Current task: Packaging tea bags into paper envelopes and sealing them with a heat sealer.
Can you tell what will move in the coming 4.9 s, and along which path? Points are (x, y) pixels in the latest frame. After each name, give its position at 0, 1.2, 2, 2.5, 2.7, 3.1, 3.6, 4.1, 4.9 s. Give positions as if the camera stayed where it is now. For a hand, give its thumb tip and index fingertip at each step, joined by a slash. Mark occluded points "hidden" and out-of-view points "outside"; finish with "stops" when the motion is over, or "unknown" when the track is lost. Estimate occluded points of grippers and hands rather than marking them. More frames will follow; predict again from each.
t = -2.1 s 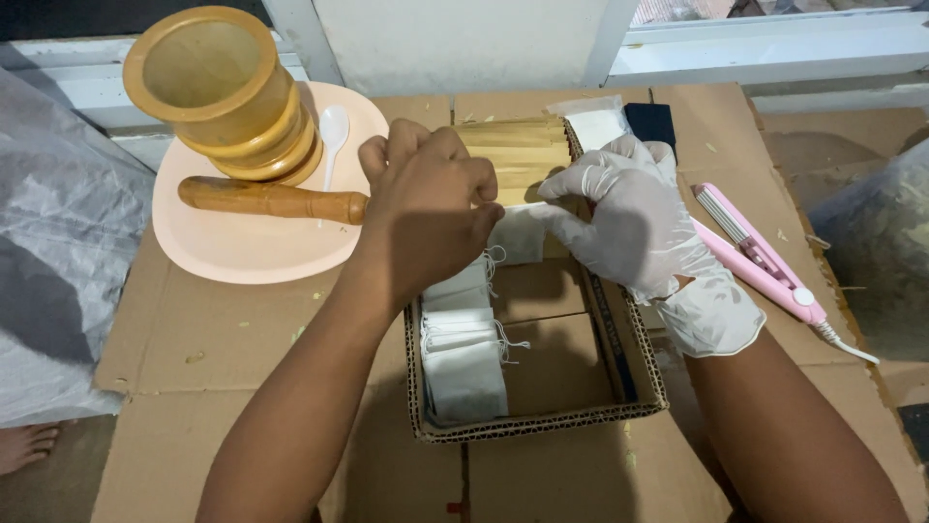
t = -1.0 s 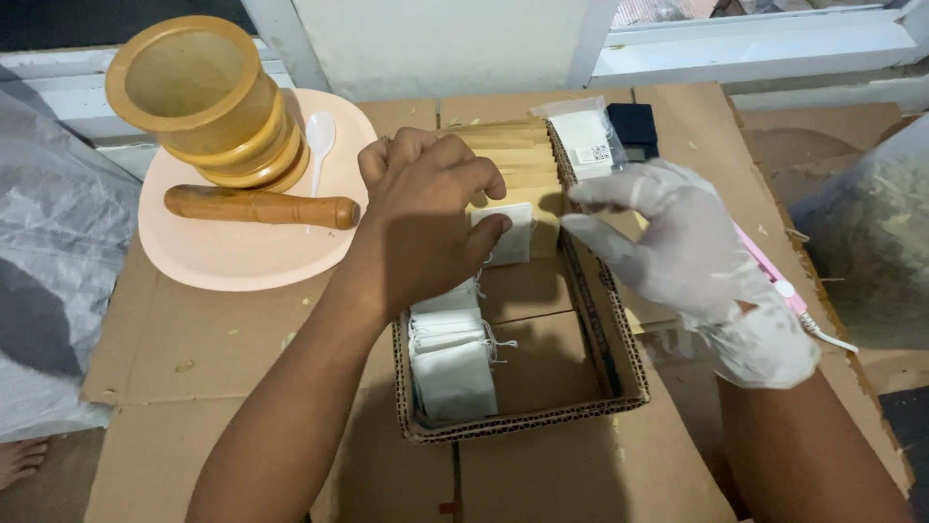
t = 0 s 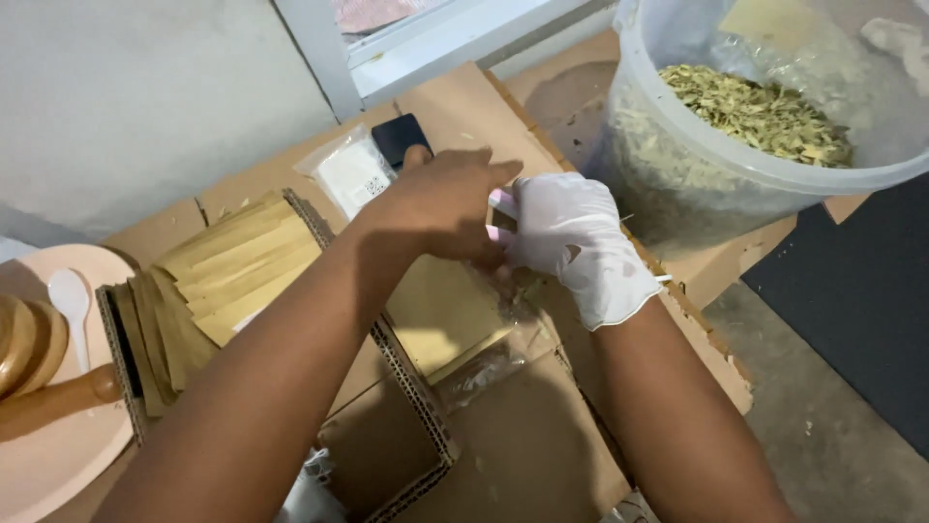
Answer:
pink heat sealer: (525, 219) (100, 376) (216, 350) (205, 351) (204, 351) (195, 362) (190, 362) (190, 365) (181, 373)
left hand: (511, 267)/(523, 166) (213, 348)/(219, 320) (193, 338)/(205, 325) (221, 341)/(224, 353) (225, 340)/(227, 348) (228, 344)/(226, 349) (230, 343)/(231, 346) (235, 343)/(232, 348) (241, 345)/(235, 340)
right hand: (497, 249)/(517, 210) (224, 332)/(210, 246) (292, 317)/(268, 281) (292, 317)/(256, 276) (293, 318)/(243, 284) (280, 334)/(250, 289) (285, 330)/(238, 285) (278, 330)/(243, 289) (270, 335)/(237, 293)

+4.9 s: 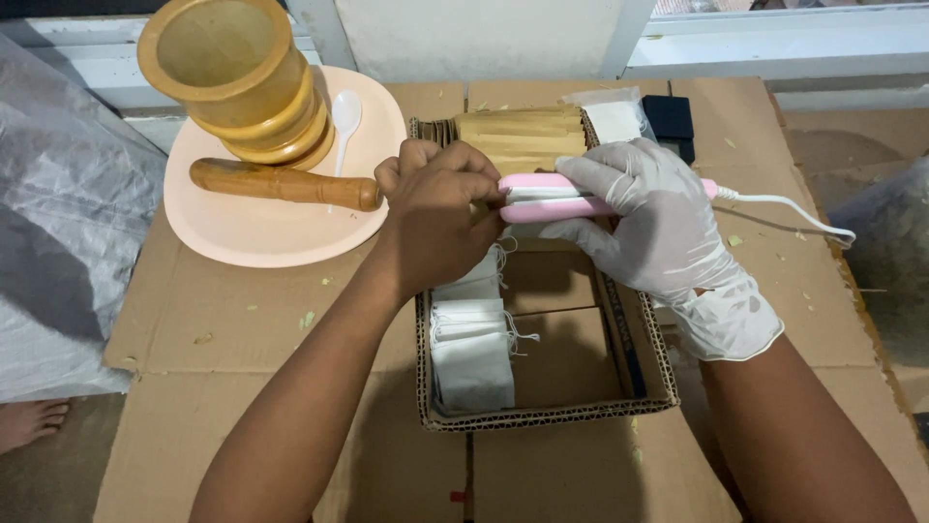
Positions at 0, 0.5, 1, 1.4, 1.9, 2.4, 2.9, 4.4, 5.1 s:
pink heat sealer: (595, 196) (597, 198) (592, 201) (592, 199) (593, 202) (594, 200) (592, 205) (592, 212) (593, 215)
left hand: (515, 215)/(509, 209) (511, 214)/(510, 215) (527, 211)/(523, 196) (523, 205)/(521, 196) (530, 217)/(521, 204) (521, 210)/(516, 206) (524, 216)/(517, 213) (520, 231)/(523, 217) (521, 231)/(523, 221)
right hand: (548, 218)/(563, 168) (543, 222)/(565, 171) (544, 230)/(566, 156) (555, 217)/(582, 183) (565, 222)/(580, 180) (558, 218)/(586, 177) (561, 224)/(580, 179) (566, 221)/(582, 189) (566, 230)/(581, 191)

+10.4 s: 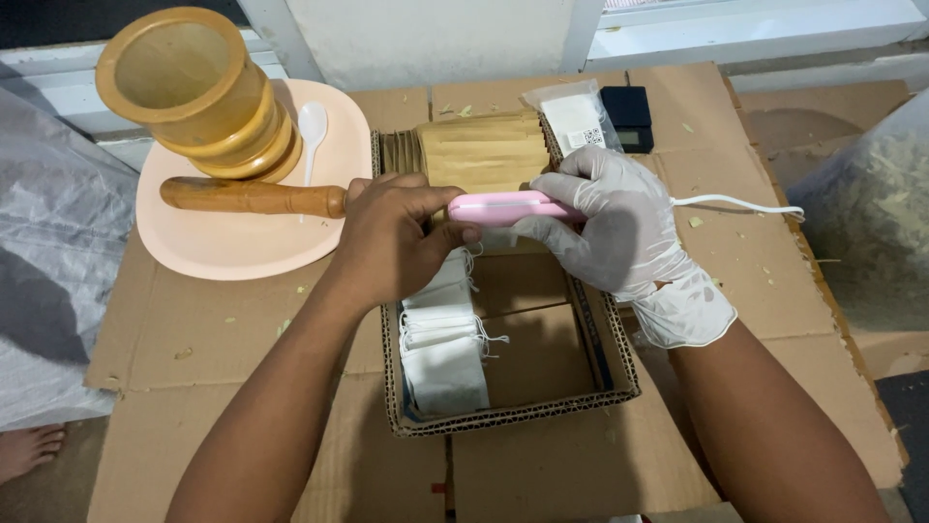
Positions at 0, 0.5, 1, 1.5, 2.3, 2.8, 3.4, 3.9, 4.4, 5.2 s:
pink heat sealer: (543, 208) (543, 207) (543, 208) (543, 209) (542, 208) (542, 208) (541, 208) (543, 206) (548, 198) (689, 174)
left hand: (477, 233)/(479, 218) (477, 231)/(481, 223) (478, 232)/(480, 217) (478, 233)/(480, 213) (474, 233)/(481, 218) (476, 231)/(480, 215) (476, 232)/(480, 217) (475, 231)/(482, 216) (481, 237)/(462, 163) (594, 199)/(585, 116)
right hand: (516, 220)/(530, 185) (516, 222)/(531, 183) (516, 222)/(531, 183) (516, 221)/(529, 184) (515, 222)/(530, 184) (515, 223)/(530, 183) (514, 222)/(530, 189) (519, 222)/(538, 189) (518, 222)/(540, 169) (661, 209)/(687, 134)

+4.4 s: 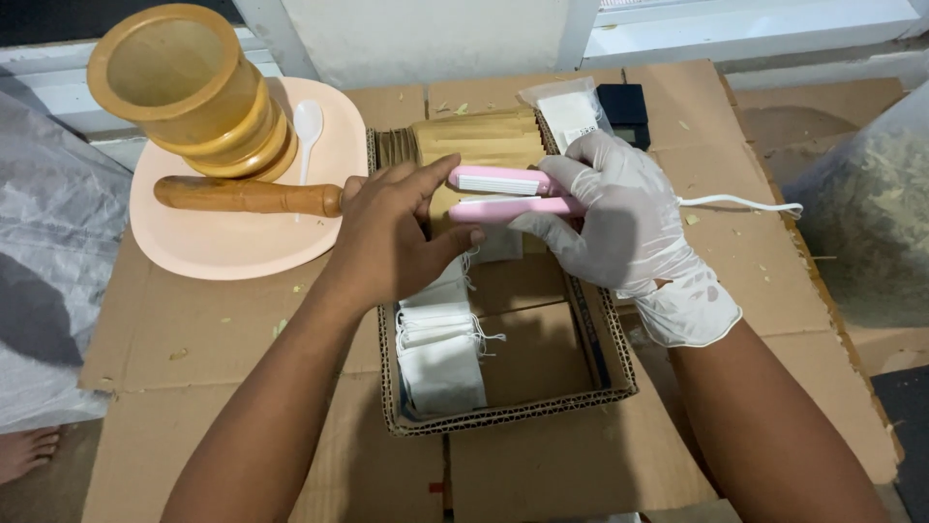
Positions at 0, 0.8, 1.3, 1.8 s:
pink heat sealer: (546, 196) (687, 171) (746, 179) (751, 205)
left hand: (479, 236)/(460, 161) (592, 196)/(582, 113) (664, 177)/(674, 129) (698, 203)/(684, 202)
right hand: (516, 220)/(538, 166) (660, 207)/(685, 131) (703, 198)/(752, 174) (716, 210)/(757, 221)

